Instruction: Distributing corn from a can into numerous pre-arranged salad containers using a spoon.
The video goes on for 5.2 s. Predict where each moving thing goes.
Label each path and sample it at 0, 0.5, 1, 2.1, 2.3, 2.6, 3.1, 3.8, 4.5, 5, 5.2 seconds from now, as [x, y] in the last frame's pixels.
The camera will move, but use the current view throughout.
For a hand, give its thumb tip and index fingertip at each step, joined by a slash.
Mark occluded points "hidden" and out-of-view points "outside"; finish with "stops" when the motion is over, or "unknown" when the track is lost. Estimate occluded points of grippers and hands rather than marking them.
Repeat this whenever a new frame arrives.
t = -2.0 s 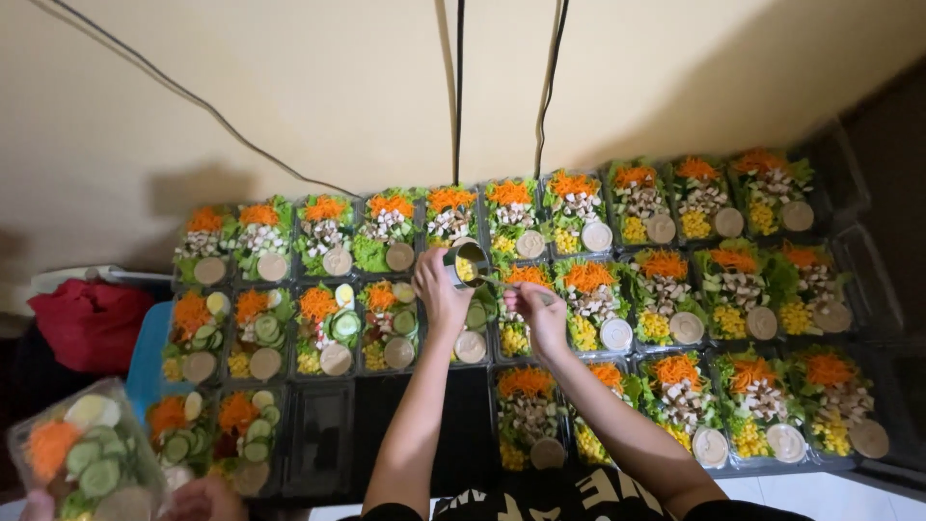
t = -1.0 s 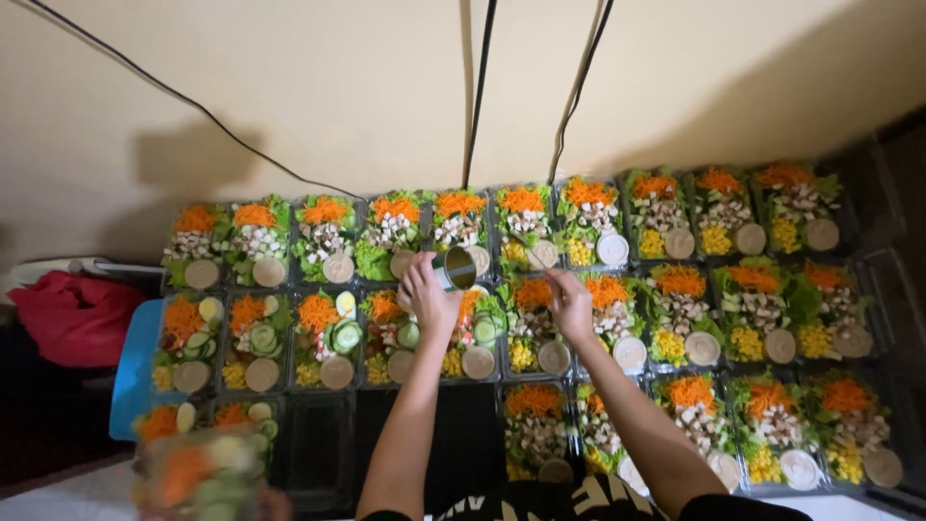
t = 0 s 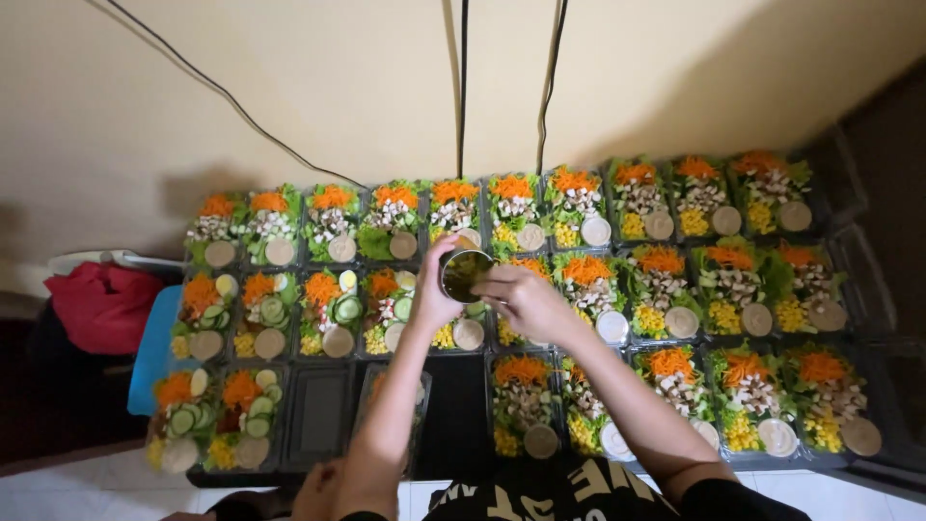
green and yellow corn can: [464, 271] [465, 270] [465, 272] [442, 248] [441, 246] [440, 239] [439, 233] [452, 281] [459, 274] [463, 257] [459, 242]
metal spoon: [475, 278] [479, 276] [472, 273] [459, 270] [459, 266] [460, 260] [467, 258] [456, 331] [485, 301] [500, 272] [513, 248]
left hand: [482, 291]/[455, 247] [486, 285]/[450, 248] [480, 287]/[457, 250] [456, 262]/[439, 235] [456, 260]/[440, 231] [454, 252]/[442, 222] [452, 251]/[443, 219] [442, 280]/[435, 253] [462, 299]/[446, 257] [462, 283]/[453, 241] [455, 271]/[443, 226]
right hand: [484, 295]/[475, 298] [492, 284]/[482, 277] [501, 284]/[482, 282] [481, 288]/[470, 286] [478, 279]/[466, 273] [477, 275]/[469, 275] [491, 278]/[479, 272] [472, 339]/[465, 341] [520, 307]/[510, 304] [540, 286]/[532, 280] [552, 266]/[544, 261]

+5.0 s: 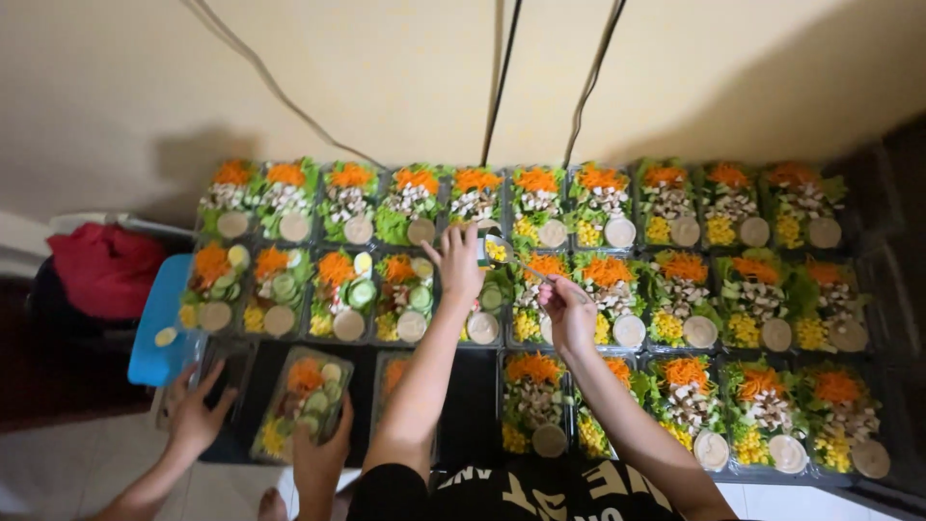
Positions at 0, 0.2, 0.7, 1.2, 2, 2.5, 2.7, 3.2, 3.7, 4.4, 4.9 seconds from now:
green and yellow corn can: [482, 246] [479, 231] [409, 223] [422, 226] [469, 250] [446, 233] [443, 229] [416, 253] [436, 337] outside outside
metal spoon: [521, 265] [535, 241] [498, 222] [482, 217] [484, 265] [475, 243] [475, 233] [477, 222] [479, 244] outside outside
left hand: [478, 273]/[473, 229] [473, 259]/[464, 213] [420, 248]/[383, 209] [434, 250]/[403, 212] [474, 276]/[466, 225] [440, 265]/[436, 210] [425, 258]/[415, 216] [421, 284]/[396, 241] [451, 362]/[411, 336] outside outside
right hand: [561, 282]/[552, 276] [574, 262]/[565, 256] [526, 237]/[520, 232] [506, 231]/[498, 226] [496, 273]/[492, 275] [507, 241]/[497, 240] [510, 235]/[500, 233] [499, 233]/[493, 231] [517, 250]/[511, 253] outside outside

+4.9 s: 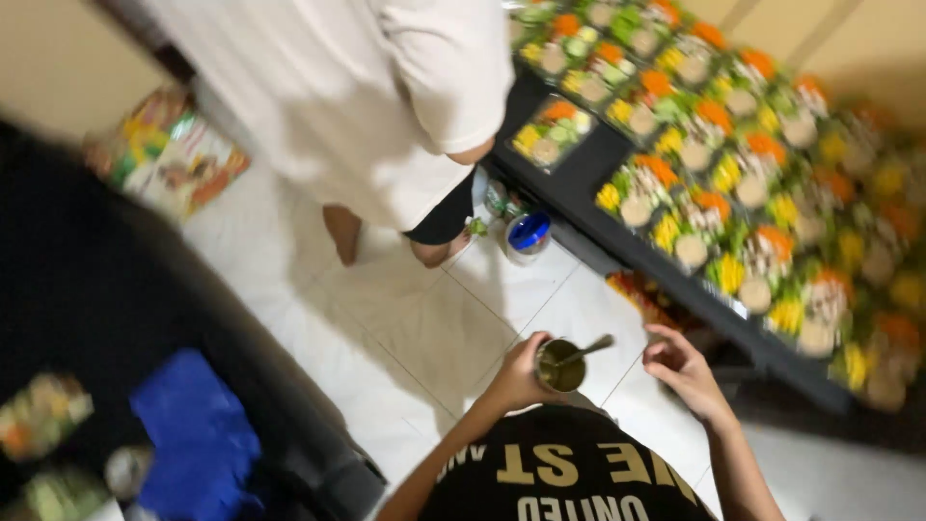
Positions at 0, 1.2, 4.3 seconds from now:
green and yellow corn can: [558, 366] outside hidden
metal spoon: [584, 350] outside hidden
left hand: [568, 403]/[554, 340] outside unknown
right hand: [646, 366]/[645, 330] outside unknown

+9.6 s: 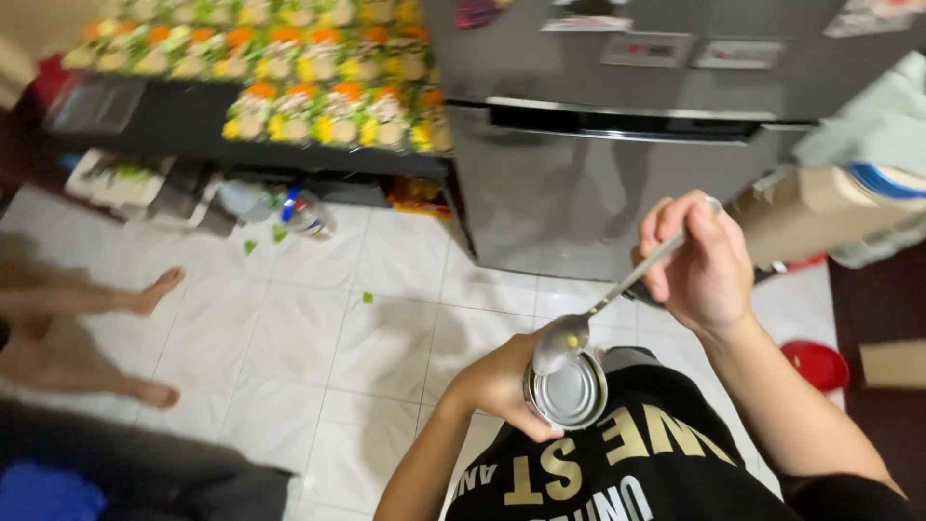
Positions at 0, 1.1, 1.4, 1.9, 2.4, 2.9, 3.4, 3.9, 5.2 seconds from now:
metal spoon: [615, 294] outside outside outside outside outside outside outside outside
pull-tab can full of corn: [566, 391] outside outside outside outside outside outside outside outside
round metal can lid: [567, 389] outside outside outside outside outside outside outside hidden
left hand: [559, 430]/[584, 351] outside outside outside outside outside outside outside unknown
right hand: [695, 210]/[670, 237] outside outside outside outside outside outside outside unknown

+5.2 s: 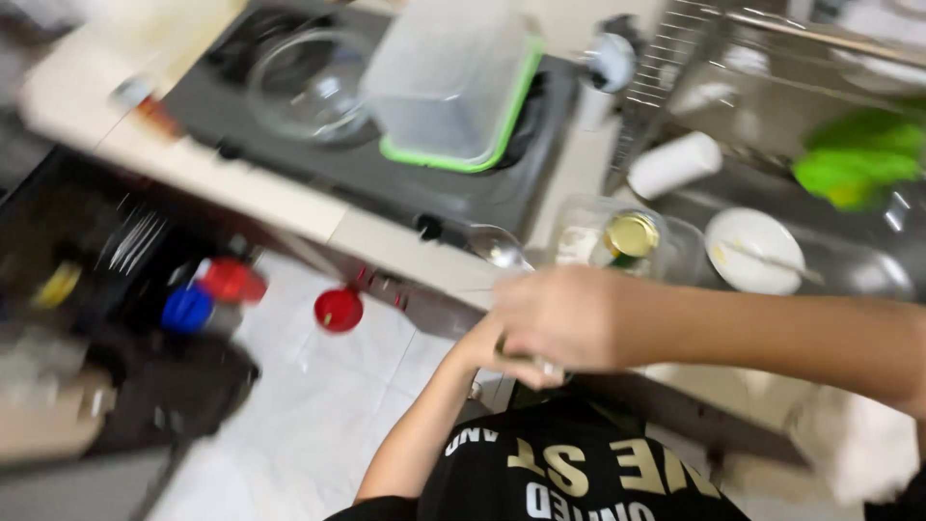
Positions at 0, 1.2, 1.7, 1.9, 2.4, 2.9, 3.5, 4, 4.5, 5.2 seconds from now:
metal spoon: [509, 256] [403, 380] [438, 350] [458, 336] [411, 362] [475, 318] [499, 319] [471, 401] outside outside
pull-tab can full of corn: [530, 359] [489, 383] [508, 368] [529, 360] [488, 356] [545, 335] [568, 346] [527, 497] outside outside
round metal can lid: hidden [516, 339] [526, 335] [530, 334] [539, 330] [615, 311] hidden hidden hidden hidden
left hand: [556, 377]/[564, 310] [528, 411]/[467, 350] [538, 403]/[495, 333] [557, 400]/[522, 327] [528, 381]/[474, 329] [568, 366]/[534, 302] [600, 384]/[562, 308] outside/[501, 453] outside outside
right hand: [504, 338]/[486, 341] [507, 346]/[529, 331] unknown

